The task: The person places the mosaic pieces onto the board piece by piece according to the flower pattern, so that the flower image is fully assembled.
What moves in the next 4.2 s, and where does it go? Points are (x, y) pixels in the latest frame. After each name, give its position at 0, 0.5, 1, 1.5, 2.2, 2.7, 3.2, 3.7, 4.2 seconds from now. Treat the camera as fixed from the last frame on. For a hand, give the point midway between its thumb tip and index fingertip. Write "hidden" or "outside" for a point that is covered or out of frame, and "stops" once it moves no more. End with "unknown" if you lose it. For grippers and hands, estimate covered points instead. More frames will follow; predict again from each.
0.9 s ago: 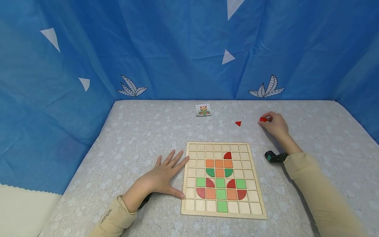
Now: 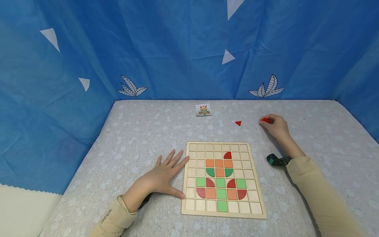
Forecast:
red quarter-circle mosaic piece: (267, 120) (257, 122) (237, 127) (225, 141) (212, 152) (211, 154) stops
right hand: (264, 121) (253, 124) (236, 126) (223, 139) (211, 150) (210, 151) (208, 153) (208, 154) (209, 148)

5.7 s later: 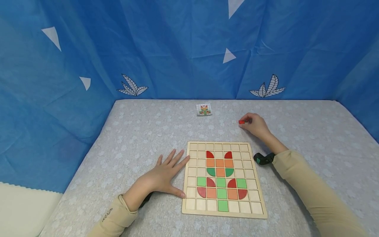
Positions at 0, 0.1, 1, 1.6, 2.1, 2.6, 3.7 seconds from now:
red triangle mosaic piece: (242, 122) (242, 122) (238, 126) (227, 142) (221, 149) (219, 153) (219, 154)
right hand: (242, 124) (242, 124) (241, 125) (230, 141) (221, 148) (220, 153) (228, 140)

